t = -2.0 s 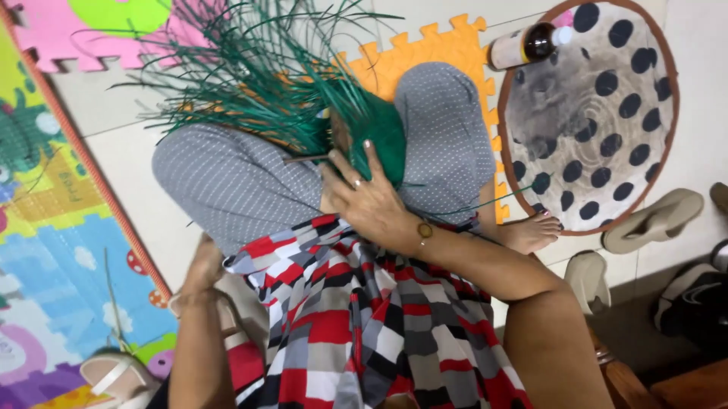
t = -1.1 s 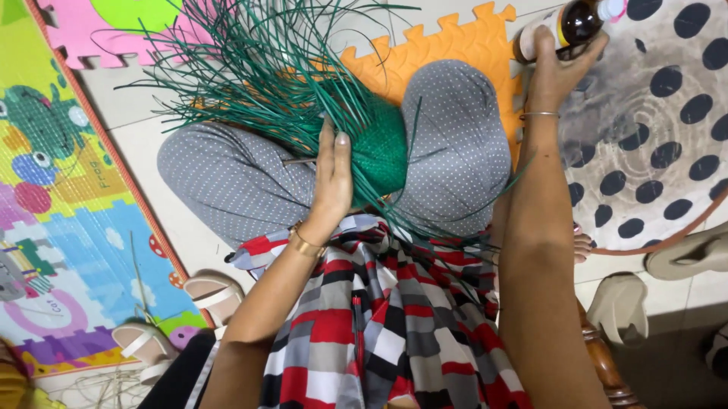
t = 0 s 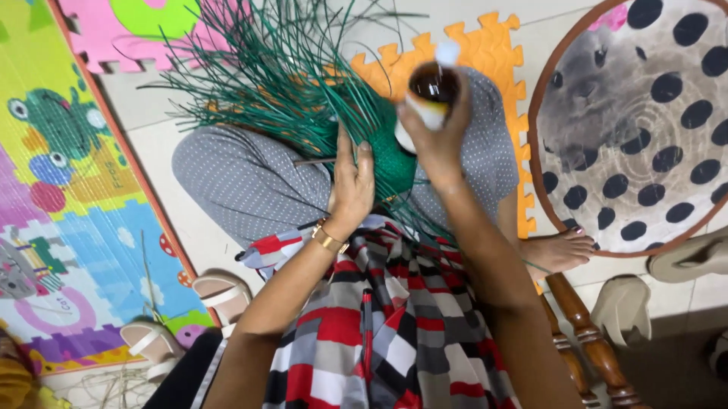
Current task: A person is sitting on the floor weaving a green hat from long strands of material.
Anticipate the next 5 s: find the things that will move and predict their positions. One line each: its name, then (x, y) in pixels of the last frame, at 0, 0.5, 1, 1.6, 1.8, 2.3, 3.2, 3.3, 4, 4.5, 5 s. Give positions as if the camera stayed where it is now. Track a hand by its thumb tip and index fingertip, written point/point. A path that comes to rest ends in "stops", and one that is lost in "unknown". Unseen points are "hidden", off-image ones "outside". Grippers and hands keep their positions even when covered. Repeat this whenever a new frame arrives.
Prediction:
brown glass bottle with white cap: (429, 99) (436, 116) (420, 147) (396, 100) (420, 157) (403, 160) (383, 133) (381, 123) (409, 138) (558, 41) (583, 52)
partly woven green hat with loose strands: (380, 142) (378, 138) (375, 141) (374, 153) (376, 141) (370, 142) (363, 145) (364, 144) (369, 144) (373, 155) (375, 162)
left hand: (363, 148)/(341, 120) (362, 147)/(340, 117) (364, 147)/(344, 116) (362, 146)/(343, 118) (361, 146)/(340, 117) (358, 145)/(343, 116) (354, 145)/(348, 117) (354, 148)/(348, 119) (357, 146)/(347, 116) (358, 152)/(340, 112) (369, 145)/(352, 142)
right hand: (399, 110)/(430, 76) (403, 131)/(437, 91) (386, 151)/(429, 108) (377, 112)/(408, 73) (393, 167)/(420, 123) (383, 161)/(410, 119) (353, 144)/(385, 109) (350, 146)/(382, 107) (379, 154)/(412, 107) (526, 43)/(599, 23) (550, 59)/(614, 34)

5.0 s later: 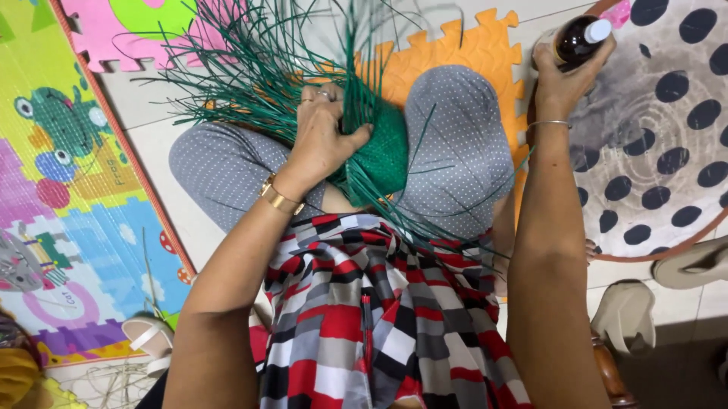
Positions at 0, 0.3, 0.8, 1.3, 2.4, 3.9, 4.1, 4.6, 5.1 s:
brown glass bottle with white cap: (572, 42) (557, 39) stops
partly woven green hat with loose strands: (373, 145) (371, 147) (372, 146) (361, 149) (355, 145) (354, 146) (354, 147) (359, 148) (360, 147)
left hand: (366, 129)/(350, 126) (381, 126)/(363, 113) (376, 108)/(369, 105) (398, 170)/(385, 18) (344, 136)/(336, 134) (342, 131)/(344, 130) (347, 133)/(342, 132) stops
right hand: (542, 50)/(602, 24) (539, 83)/(578, 90) (402, 124)/(395, 110) (358, 132)/(359, 111) (335, 120)/(340, 113) (359, 136)/(362, 131) (364, 136)/(362, 131) (356, 126)/(357, 120) (364, 126)/(362, 120)

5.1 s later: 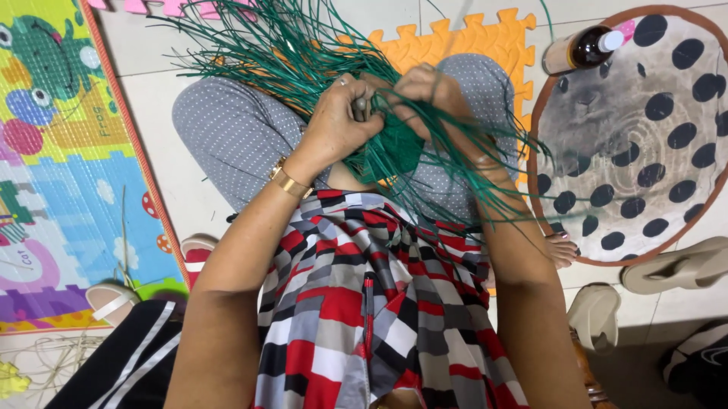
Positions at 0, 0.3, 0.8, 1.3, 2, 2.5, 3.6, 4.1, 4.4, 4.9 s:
left hand: (376, 116)/(365, 115) (374, 110)/(368, 112) (382, 110)/(377, 92) (382, 109)/(385, 100) (382, 101)/(364, 106) (384, 103)/(371, 106) (400, 116)/(383, 105) (394, 106)/(379, 106) (397, 113)/(385, 108) (390, 107)/(380, 104)
right hand: (392, 112)/(390, 105) (391, 110)/(391, 104) (390, 91)/(389, 78) (400, 115)/(406, 109) (399, 119)/(405, 103) (398, 95)/(402, 89) (422, 107)/(401, 90) (406, 102)/(418, 104) (407, 93)/(409, 100) (403, 88)/(407, 85)

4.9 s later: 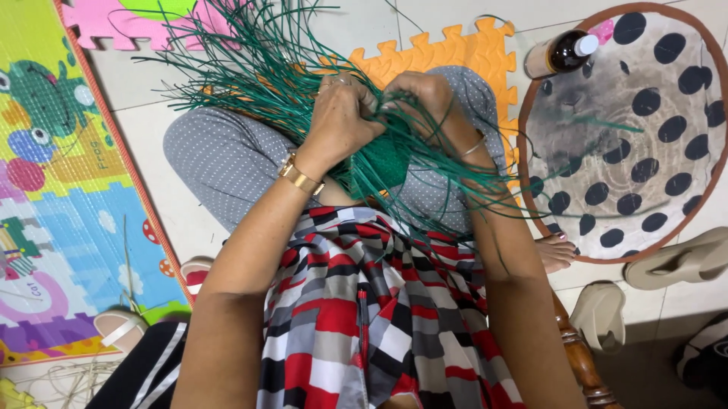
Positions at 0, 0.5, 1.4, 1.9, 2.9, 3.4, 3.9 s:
left hand: (376, 122)/(366, 120) (380, 110)/(363, 113) (387, 112)/(372, 93) (346, 73)/(336, 54) (351, 143)/(338, 160) (365, 151)/(345, 162) (411, 108)/(405, 87)
right hand: (386, 104)/(390, 101) (400, 145)/(405, 119) outside/(701, 175) (392, 156)/(396, 156) (398, 121)/(391, 116) (404, 83)/(407, 96) (349, 150)/(371, 143)

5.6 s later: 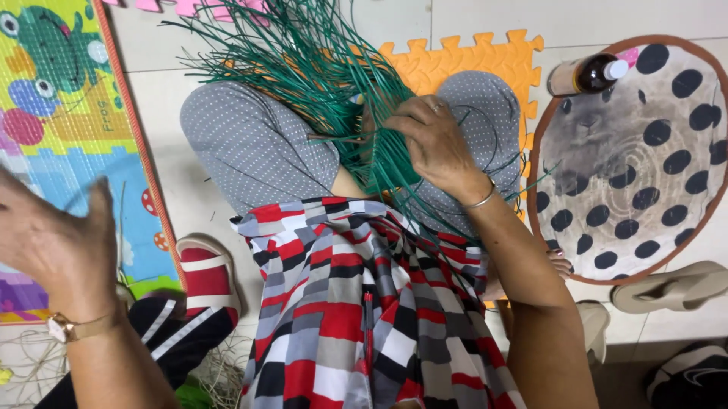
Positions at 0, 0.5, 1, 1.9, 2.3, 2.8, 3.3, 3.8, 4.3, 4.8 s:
partly woven green hat with loose strands: (384, 139) (381, 138) (392, 135) (400, 136) (398, 139) (396, 142) (396, 145) (393, 145) (398, 139) (402, 138)
left hand: (108, 180)/(41, 178) (206, 130)/(174, 102) (376, 131)/(369, 121) (376, 133)/(369, 133) (377, 134)/(370, 130) (377, 135)/(370, 130) (374, 137)/(375, 127) (381, 129)/(375, 125) (382, 133)/(371, 138) (307, 169)/(308, 166)
right hand: (412, 130)/(387, 124) (406, 135)/(380, 130) (412, 132)/(399, 114) unknown

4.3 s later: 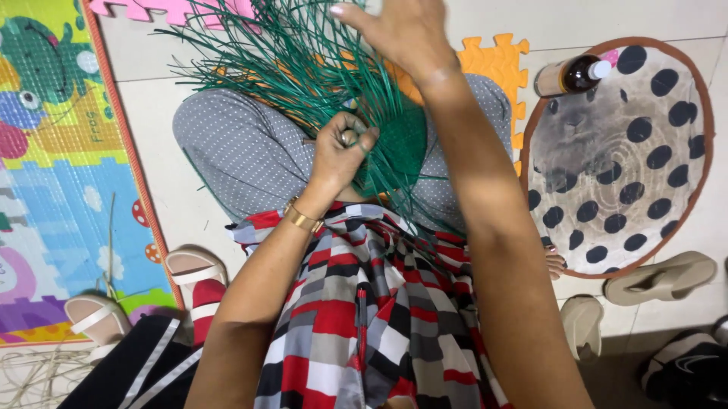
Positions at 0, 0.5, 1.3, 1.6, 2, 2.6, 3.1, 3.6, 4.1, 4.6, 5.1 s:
left hand: (373, 133)/(362, 138) (298, 170)/(299, 167) (187, 166)/(180, 165) (196, 167)/(191, 168) (167, 128)/(162, 126) (395, 151)/(357, 104) (391, 152)/(356, 102) stops

